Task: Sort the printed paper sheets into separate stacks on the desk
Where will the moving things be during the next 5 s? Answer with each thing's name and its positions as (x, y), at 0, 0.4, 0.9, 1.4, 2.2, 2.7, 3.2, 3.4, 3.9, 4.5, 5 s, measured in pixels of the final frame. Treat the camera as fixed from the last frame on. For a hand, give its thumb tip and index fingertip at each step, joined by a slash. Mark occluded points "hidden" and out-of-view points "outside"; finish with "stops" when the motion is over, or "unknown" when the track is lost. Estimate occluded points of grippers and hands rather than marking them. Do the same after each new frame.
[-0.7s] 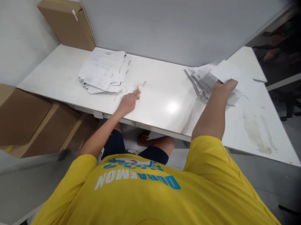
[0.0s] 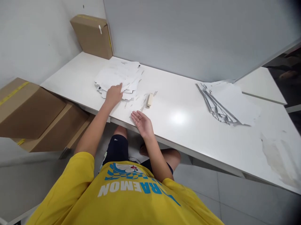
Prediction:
small printed forms with tables: (119, 77) (130, 94) (121, 85) (119, 84) (118, 97) (119, 102) (116, 86) (119, 78) (123, 90) (144, 92) (151, 101)
bundle of sheets with QR code and stamp: hidden hidden (121, 78) (121, 76) (119, 85) (121, 88) (111, 55) (111, 37) (113, 58) (121, 77) (121, 77)
left hand: (121, 92)/(120, 83) (130, 107)/(133, 103) (109, 77)/(104, 75) (110, 75)/(107, 73) (106, 101)/(111, 96) (108, 101)/(110, 96) (98, 81)/(100, 76) (94, 79)/(96, 74) (105, 77)/(103, 73) (134, 97)/(123, 73) (143, 106)/(117, 81)
right hand: (140, 112)/(138, 111) (135, 100)/(135, 100) (130, 89)/(132, 85) (129, 86)/(132, 83) (132, 90)/(134, 89) (133, 95)/(134, 92) (128, 97)/(128, 95) (128, 95)/(127, 95) (132, 99)/(133, 97) (153, 110)/(155, 104) (162, 113)/(162, 111)

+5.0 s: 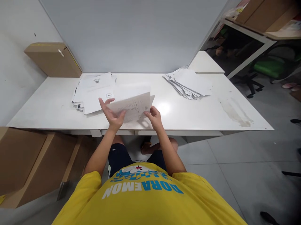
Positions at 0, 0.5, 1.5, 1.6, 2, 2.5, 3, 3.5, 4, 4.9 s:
small printed forms with tables: (132, 105) (135, 108) (143, 109) (143, 115) (149, 119) (145, 117) (146, 115) (147, 115) (161, 115) (188, 79)
left hand: (126, 111)/(96, 98) (126, 114)/(124, 107) (135, 111)/(135, 111) (137, 110)/(135, 111) (129, 101)/(131, 97) (134, 119)/(133, 117) (125, 110)/(124, 104) (124, 112)/(132, 104) stops
right hand: (145, 112)/(144, 109) (146, 110)/(146, 108) (151, 121)/(151, 124) (152, 125)/(153, 131) (152, 122)/(152, 126) (151, 122)/(150, 122) (147, 119)/(149, 116) (147, 119)/(149, 116) (165, 118)/(165, 117) (175, 88)/(185, 82)

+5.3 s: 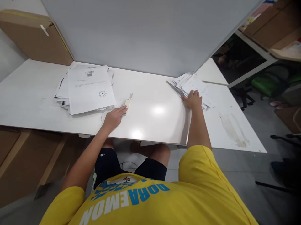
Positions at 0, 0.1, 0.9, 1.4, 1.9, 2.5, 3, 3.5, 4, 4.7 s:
bundle of sheets with QR code and stamp: (90, 89) (90, 89) (90, 92) (98, 117) (108, 98) (132, 98) (133, 113) (105, 128) (95, 147) (98, 144)
single sheet with QR code and stamp: hidden hidden hidden (78, 83) (78, 87) (78, 91) (70, 110) (65, 100) (72, 96) (80, 90)
left hand: (119, 115)/(127, 110) (119, 114)/(127, 110) (90, 112)/(97, 103) (97, 144)/(104, 132) (72, 93)/(64, 90) (64, 108)/(62, 106) (56, 134)/(54, 127) (58, 116)/(57, 108) unknown
right hand: (181, 97)/(192, 91) (181, 97)/(192, 91) (143, 129)/(142, 123) (112, 121)/(111, 118) (119, 105)/(120, 101) (141, 108)/(144, 106) (144, 121)/(146, 117) (121, 134)/(122, 130) (111, 152)/(112, 144) (113, 149)/(113, 145)

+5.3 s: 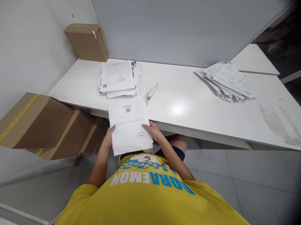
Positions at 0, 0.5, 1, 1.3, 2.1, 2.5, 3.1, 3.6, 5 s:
bundle of sheets with QR code and stamp: (130, 125) (113, 78) (117, 79) (115, 75) (114, 66) (138, 68) (160, 83) (166, 83) (172, 114)
left hand: (116, 127)/(119, 125) (100, 79)/(98, 73) (108, 80)/(105, 78) (105, 74)/(103, 73) (99, 74)/(100, 70) (122, 82)/(119, 74) (142, 87)/(137, 71) (147, 66)/(142, 46) (146, 98)/(150, 91)
right hand: (142, 125)/(141, 124) (131, 78)/(132, 74) (130, 80)/(131, 76) (128, 77)/(130, 72) (134, 77)/(132, 69) (159, 88)/(159, 82) (174, 102)/(174, 98) (176, 103)/(178, 100) (162, 123)/(166, 118)

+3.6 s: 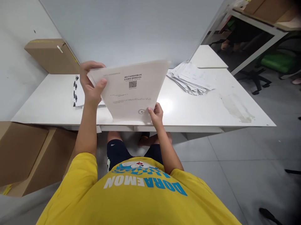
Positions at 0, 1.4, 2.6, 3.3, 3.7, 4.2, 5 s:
bundle of sheets with QR code and stamp: (132, 92) (150, 117) (159, 117) (158, 117) (155, 118) (162, 116) (195, 75)
left hand: (104, 81)/(97, 63) (124, 105)/(127, 99) (123, 108)/(130, 100) (123, 110)/(129, 100) (122, 109)/(129, 100) (124, 107)/(129, 99) (123, 107)/(128, 99)
right hand: (148, 108)/(150, 104) (142, 127)/(146, 121) (147, 131)/(150, 126) (146, 129)/(151, 123) (146, 129)/(151, 123) (154, 129)/(158, 124) (183, 72)/(179, 78)

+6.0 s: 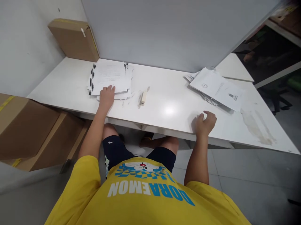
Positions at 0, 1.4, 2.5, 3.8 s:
text sheets with black edge marks: (109, 78) (133, 117) (170, 93) (167, 122)
left hand: (114, 92)/(115, 88) (121, 127)/(120, 124) (151, 99)/(148, 91) (140, 102)/(141, 98)
right hand: (203, 115)/(202, 112) (146, 128)/(147, 121) (179, 112)/(176, 111) (155, 131)/(156, 124)

